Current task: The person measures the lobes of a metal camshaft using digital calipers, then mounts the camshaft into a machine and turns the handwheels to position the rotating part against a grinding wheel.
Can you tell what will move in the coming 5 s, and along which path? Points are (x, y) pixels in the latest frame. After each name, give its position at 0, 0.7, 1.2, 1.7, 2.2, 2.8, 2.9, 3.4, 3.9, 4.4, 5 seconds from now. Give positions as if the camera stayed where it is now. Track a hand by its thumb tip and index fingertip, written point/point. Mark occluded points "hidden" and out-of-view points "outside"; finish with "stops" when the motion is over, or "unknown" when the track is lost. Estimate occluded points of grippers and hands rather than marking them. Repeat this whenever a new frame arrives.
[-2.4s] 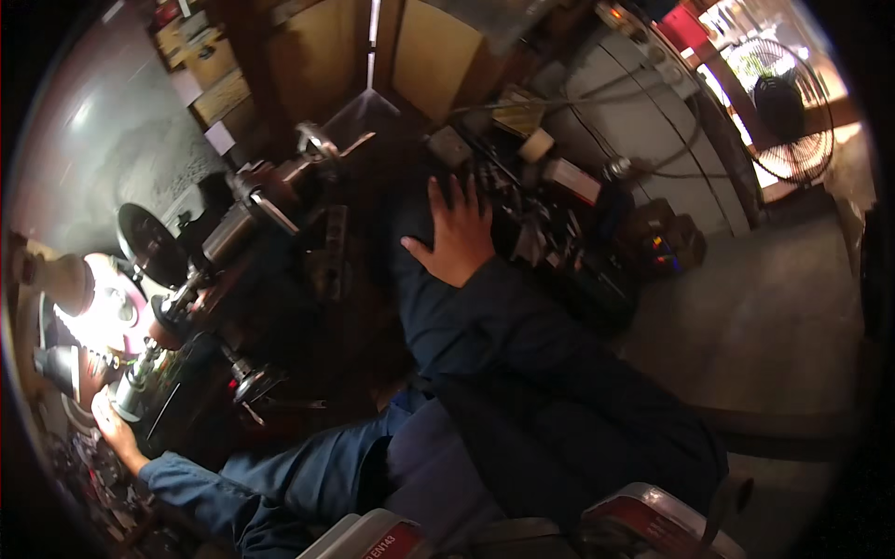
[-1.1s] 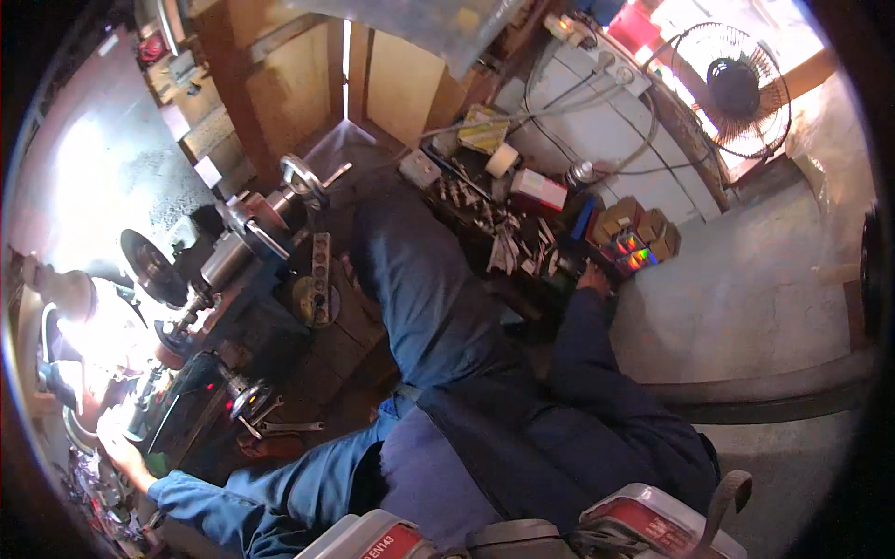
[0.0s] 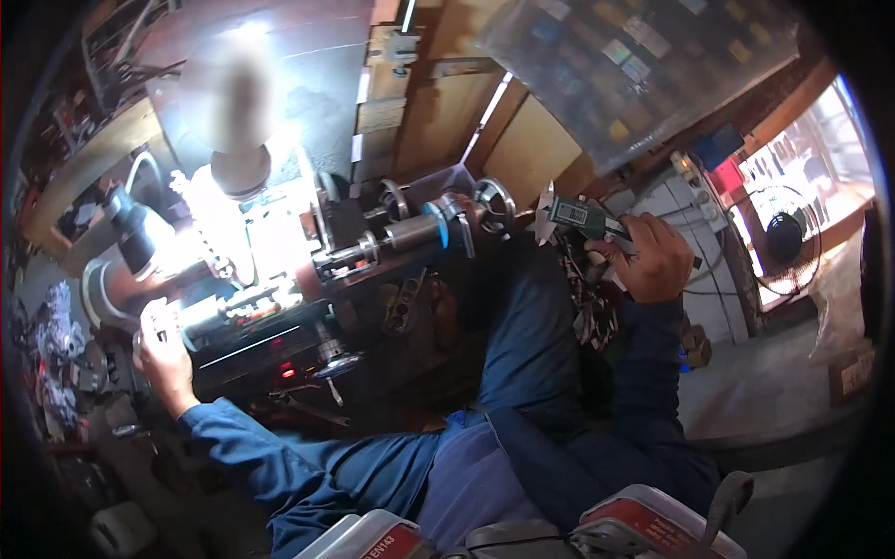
green digital calipers: (585, 219) (488, 216) (575, 174) (547, 158) (547, 140) (455, 171) (384, 229) (285, 330) (288, 326) (287, 324) (274, 326)
left hand: (164, 315)/(155, 305) (167, 316)/(150, 314) (183, 307)/(167, 300) (175, 316)/(157, 310) unknown
right hand: (595, 244)/(626, 219) (523, 240)/(529, 200) (545, 192)/(552, 205) (524, 185)/(544, 194) (529, 167)/(545, 177) (458, 195)/(457, 180) (383, 273)/(386, 239) (301, 355)/(288, 363) (303, 352)/(294, 365) (305, 347)/(291, 364) (290, 350)/(280, 367)

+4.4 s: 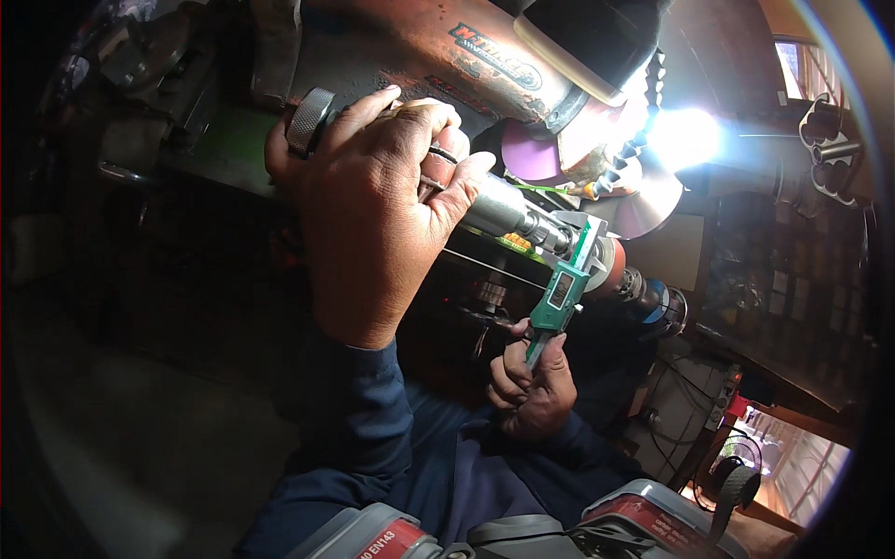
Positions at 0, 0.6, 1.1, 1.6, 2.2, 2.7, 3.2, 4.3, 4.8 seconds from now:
green digital calipers: (562, 291) (551, 282) (554, 281) (555, 281) (550, 280) (553, 282) (617, 326) (672, 444) hidden
left hand: (481, 160)/(451, 123) (486, 164)/(456, 126) (487, 165)/(455, 125) (486, 168)/(454, 123) (483, 168)/(453, 130) (488, 164)/(459, 125) (481, 160)/(459, 125) (310, 43)/(308, 29) (293, 35)/(301, 24)
right hand: (567, 333)/(519, 323) (557, 327)/(505, 316) (563, 326)/(503, 345) (564, 325)/(506, 347) (559, 325)/(501, 347) (565, 333)/(503, 348) (595, 381)/(535, 377) (663, 456)/(651, 453) (562, 448)/(566, 450)

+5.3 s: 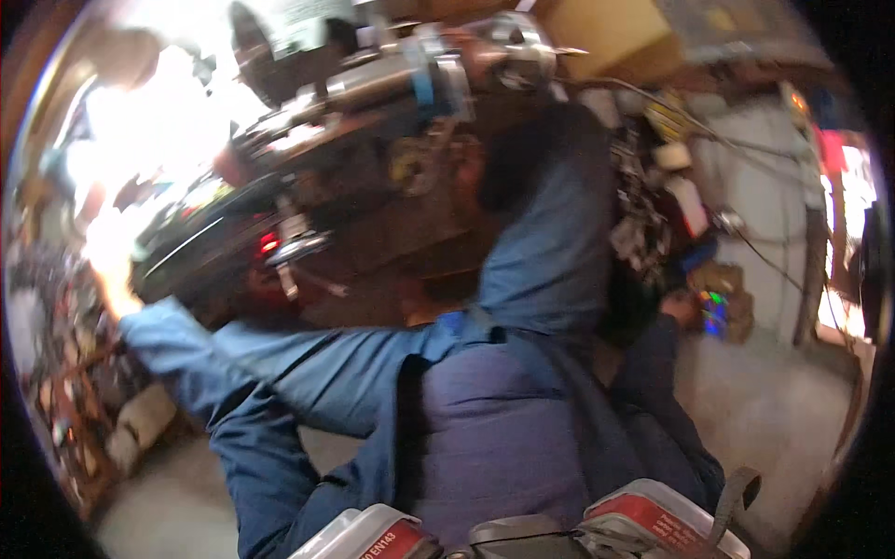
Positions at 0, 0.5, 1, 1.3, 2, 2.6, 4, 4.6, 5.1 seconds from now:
left hand: (113, 219)/(114, 211) (124, 202)/(124, 195) (121, 209)/(124, 202) (119, 213)/(123, 201) (120, 212)/(123, 201) (112, 215)/(114, 202) (119, 208)/(121, 197) (119, 208)/(122, 197) (125, 193)/(128, 192)
right hand: (677, 294)/(685, 291) (529, 146)/(523, 149) (341, 241)/(326, 218) (334, 249)/(321, 221) (327, 266)/(335, 241) (327, 247)/(314, 229) (295, 260)/(307, 241) (292, 261)/(318, 247) (477, 30)/(489, 1)

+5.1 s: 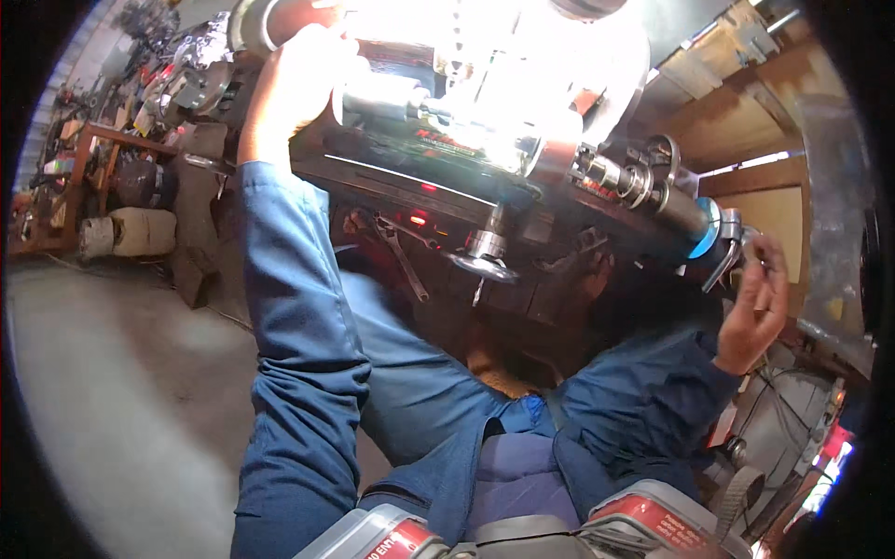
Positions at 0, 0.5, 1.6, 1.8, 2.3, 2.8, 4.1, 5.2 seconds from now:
metal camshaft: (475, 129) (475, 129) (515, 124) (519, 123) (549, 135) (528, 121) (469, 124) (462, 118)
left hand: (349, 45)/(346, 46) (352, 36)/(342, 42) (331, 54)/(322, 51) (340, 49)/(332, 47) (341, 49)/(325, 54) (333, 44)/(316, 50) (316, 64)/(309, 61) (303, 60)/(304, 54)
right hand: (753, 261)/(761, 234) (756, 255)/(771, 242) (735, 207)/(729, 219) (729, 220)/(727, 230) (727, 217)/(729, 227) (745, 212)/(742, 222) (724, 276)/(745, 282) (743, 258)/(745, 260)

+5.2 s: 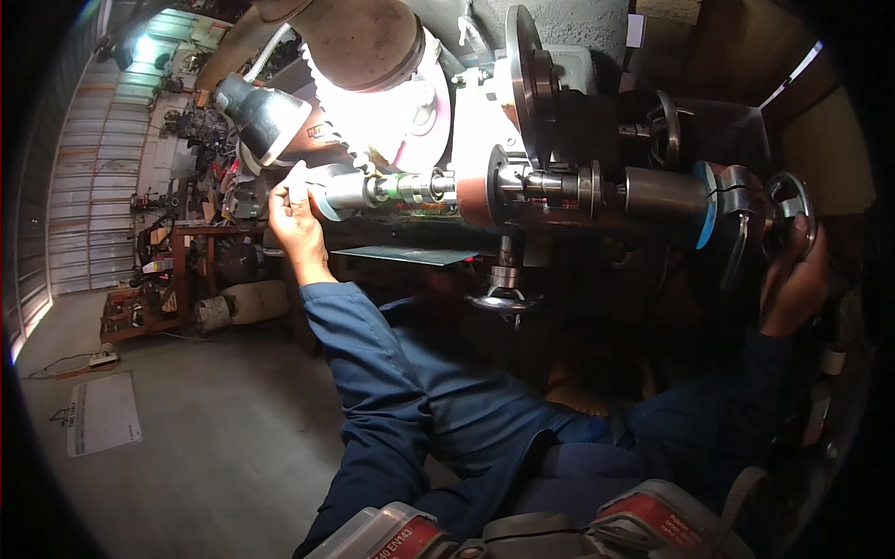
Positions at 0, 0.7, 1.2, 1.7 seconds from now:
right hand: (797, 218)/(804, 215) (788, 241)/(798, 238) (778, 243)/(801, 245) (795, 245)/(802, 239)

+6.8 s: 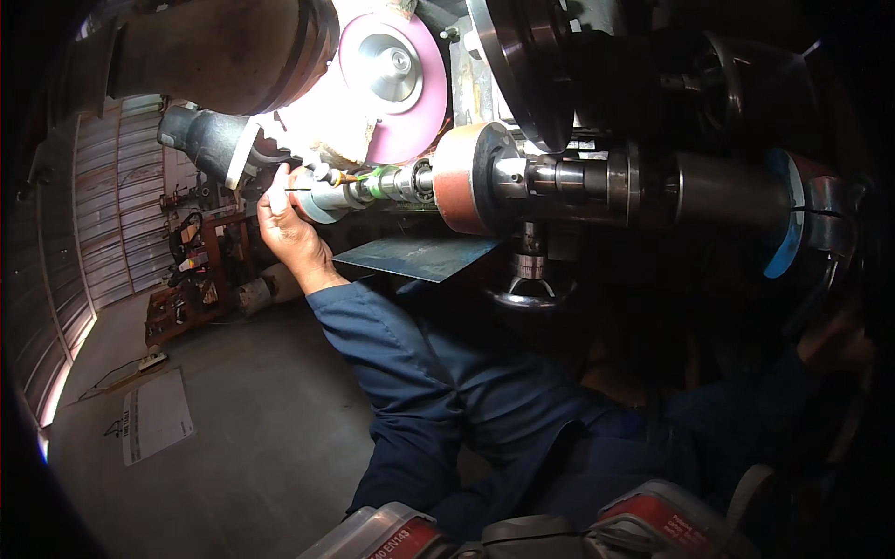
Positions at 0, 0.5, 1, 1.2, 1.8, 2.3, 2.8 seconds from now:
metal camshaft: hidden hidden hidden (422, 175) (490, 137) (498, 125) (501, 123)
left hand: (273, 187)/(287, 179) (273, 188)/(283, 172) (280, 180)/(288, 167) (283, 184)/(289, 174) (294, 175)/(298, 173) stops

